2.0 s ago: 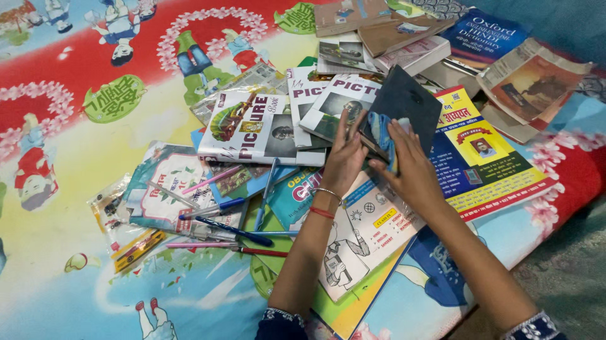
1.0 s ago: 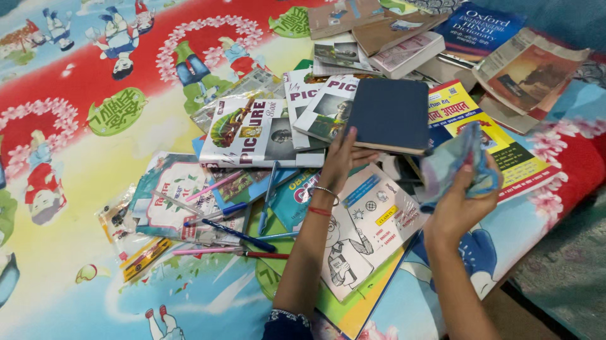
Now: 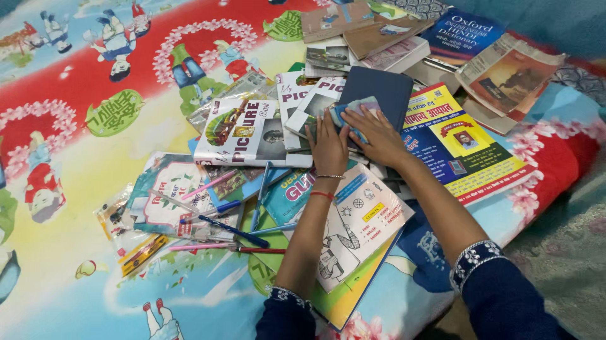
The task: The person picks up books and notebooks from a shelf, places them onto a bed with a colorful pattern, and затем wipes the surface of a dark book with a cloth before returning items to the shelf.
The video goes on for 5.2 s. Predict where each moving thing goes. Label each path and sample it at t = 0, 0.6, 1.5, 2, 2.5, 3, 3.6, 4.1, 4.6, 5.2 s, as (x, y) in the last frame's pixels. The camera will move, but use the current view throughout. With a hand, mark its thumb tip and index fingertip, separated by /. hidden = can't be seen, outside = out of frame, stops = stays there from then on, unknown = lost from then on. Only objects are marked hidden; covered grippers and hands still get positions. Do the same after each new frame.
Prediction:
dark blue hardcover book: (375, 106) (377, 110) (385, 110) (382, 113) (381, 114) (379, 115) (381, 116) (389, 111) (382, 117) (388, 116)
blue patterned cloth: (356, 113) (373, 87) (358, 110) (361, 88) (371, 78) (390, 73) (405, 93) (391, 134) (414, 90) (408, 116)
left hand: (347, 126)/(327, 108) (347, 128)/(335, 108) (351, 129)/(329, 107) (349, 128)/(341, 110) (349, 128)/(341, 110) (348, 129)/(341, 110) (350, 129)/(344, 112) stops
right hand: (349, 137)/(343, 114) (361, 105)/(359, 85) (353, 131)/(344, 114) (355, 105)/(348, 90) (364, 89)/(358, 75) (382, 84)/(387, 66) (390, 108)/(396, 88) (373, 151)/(381, 128) (410, 98)/(423, 83) (404, 132)/(414, 118)

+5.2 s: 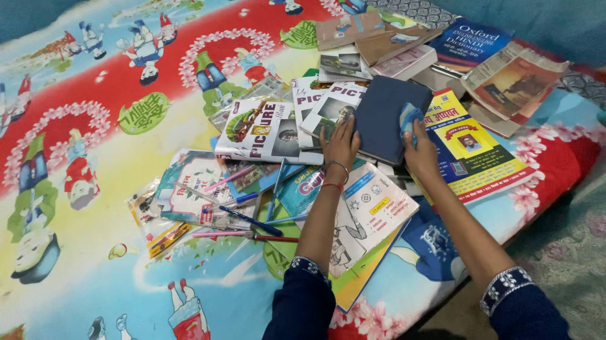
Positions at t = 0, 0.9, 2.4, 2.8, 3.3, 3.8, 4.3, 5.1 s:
dark blue hardcover book: (391, 119) (379, 118) (382, 125) (367, 135) (368, 135) (365, 134) (377, 131) (422, 120)
blue patterned cloth: (410, 119) (397, 156) (345, 110) (378, 97) (384, 95) (378, 99) (434, 112) (369, 122)
left hand: (356, 134)/(351, 117) (362, 131)/(355, 125) (352, 119)/(342, 113) (364, 120)/(345, 98) (366, 123)/(346, 100) (365, 122)/(347, 104) (368, 127)/(355, 102) (367, 132)/(356, 105)
right hand: (406, 134)/(416, 121) (400, 171)/(403, 151) (363, 138)/(343, 104) (401, 120)/(382, 94) (400, 118)/(387, 93) (398, 127)/(380, 97) (432, 121)/(420, 102) (375, 137)/(361, 115)

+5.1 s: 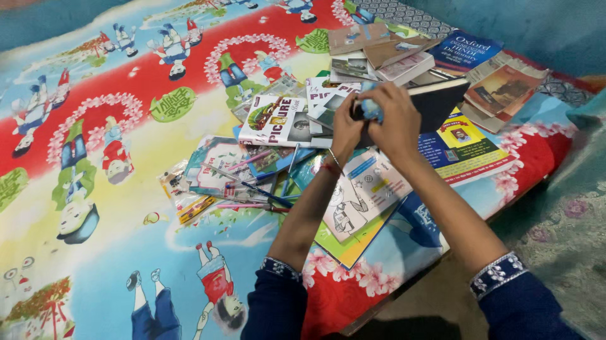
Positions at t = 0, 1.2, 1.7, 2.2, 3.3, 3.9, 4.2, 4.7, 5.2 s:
dark blue hardcover book: (417, 109) (390, 128) (401, 122) (402, 120) (396, 124) (381, 128) (407, 119) (396, 120) (394, 123)
blue patterned cloth: (370, 104) (429, 97) (378, 122) (358, 128) (449, 100) (432, 110) (384, 109) (384, 105) (430, 82)
left hand: (369, 119)/(360, 96) (370, 137)/(354, 127) (365, 137)/(353, 127) (359, 133)/(349, 120) (374, 139)/(354, 130) (387, 123)/(383, 107) (380, 123)/(375, 103) (376, 125)/(366, 102) (383, 121)/(366, 103)
right hand: (375, 116)/(364, 98) (433, 115)/(422, 95) (379, 137)/(370, 116) (367, 143)/(349, 127) (448, 107)/(440, 92) (427, 119)/(426, 95) (389, 122)/(381, 93) (393, 125)/(378, 99) (440, 100)/(424, 78)

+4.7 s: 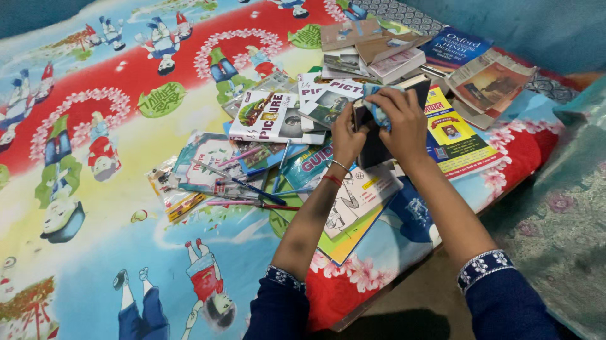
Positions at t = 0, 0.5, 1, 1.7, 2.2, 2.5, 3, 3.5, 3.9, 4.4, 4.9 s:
blue patterned cloth: (376, 106) (422, 84) (352, 113) (375, 97) (408, 80) (393, 89) (361, 109) (413, 82) (415, 79) (401, 90) (368, 110)
left hand: (368, 126)/(359, 104) (376, 122)/(358, 104) (354, 116)/(352, 108) (363, 123)/(347, 100) (370, 123)/(344, 102) (367, 125)/(343, 104) (361, 128)/(343, 103) (373, 124)/(349, 105) (373, 125)/(348, 105) (371, 125)/(347, 106) (364, 132)/(346, 104)
right hand: (385, 126)/(370, 100) (431, 101)/(416, 79) (354, 128)/(345, 110) (385, 111)/(367, 95) (414, 87)/(400, 75) (396, 98)/(384, 86) (369, 119)/(353, 105) (424, 91)/(407, 79) (420, 87)/(409, 77) (404, 100)/(391, 88) (378, 120)/(359, 106)

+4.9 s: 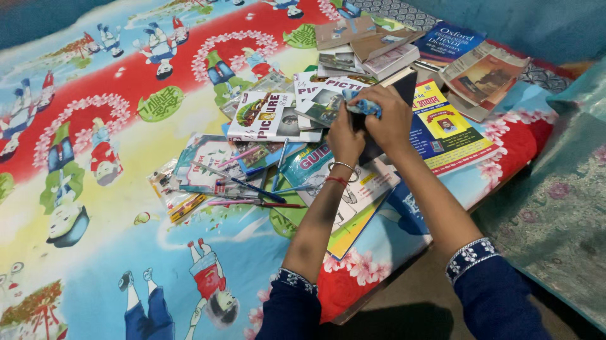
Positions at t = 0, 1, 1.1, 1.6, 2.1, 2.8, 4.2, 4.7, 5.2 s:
dark blue hardcover book: (386, 111) (385, 121) (387, 121) (378, 122) (367, 134) (372, 122) (370, 131) (370, 132) (373, 122)
blue patterned cloth: (363, 104) (410, 79) (413, 76) (429, 90) (370, 129) (361, 124) (407, 101) (415, 100) (378, 123)
left hand: (360, 127)/(341, 99) (371, 154)/(360, 138) (372, 152)/(364, 141) (359, 125)/(354, 112) (349, 147)/(339, 134) (347, 143)/(337, 129) (348, 146)/(338, 134) (348, 146)/(338, 132) (335, 145)/(336, 130)
right hand: (373, 113)/(354, 100) (416, 86)/(402, 73) (420, 84)/(407, 71) (431, 99)/(431, 78) (375, 143)/(368, 115) (374, 148)/(351, 120) (414, 115)/(414, 97) (405, 115)/(412, 106) (357, 134)/(363, 124)

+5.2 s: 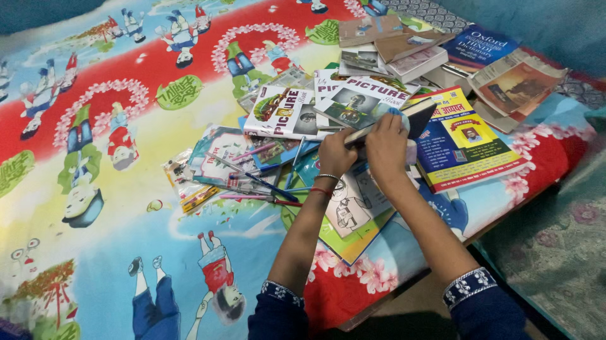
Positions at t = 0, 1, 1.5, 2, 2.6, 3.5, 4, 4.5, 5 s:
dark blue hardcover book: (396, 125) (397, 122) (381, 121) (414, 109) (514, 95) outside hidden hidden hidden
blue patterned cloth: (401, 127) (364, 124) (392, 101) (465, 123) (467, 121) stops
left hand: (354, 146)/(355, 131) (355, 141)/(354, 129) (362, 135)/(350, 122) (390, 130)/(385, 117) (460, 83)/(443, 85) outside unknown
right hand: (378, 137)/(385, 127) (371, 143)/(366, 118) (402, 125)/(394, 89) (436, 119)/(444, 124) (545, 103)/(533, 102) outside unknown

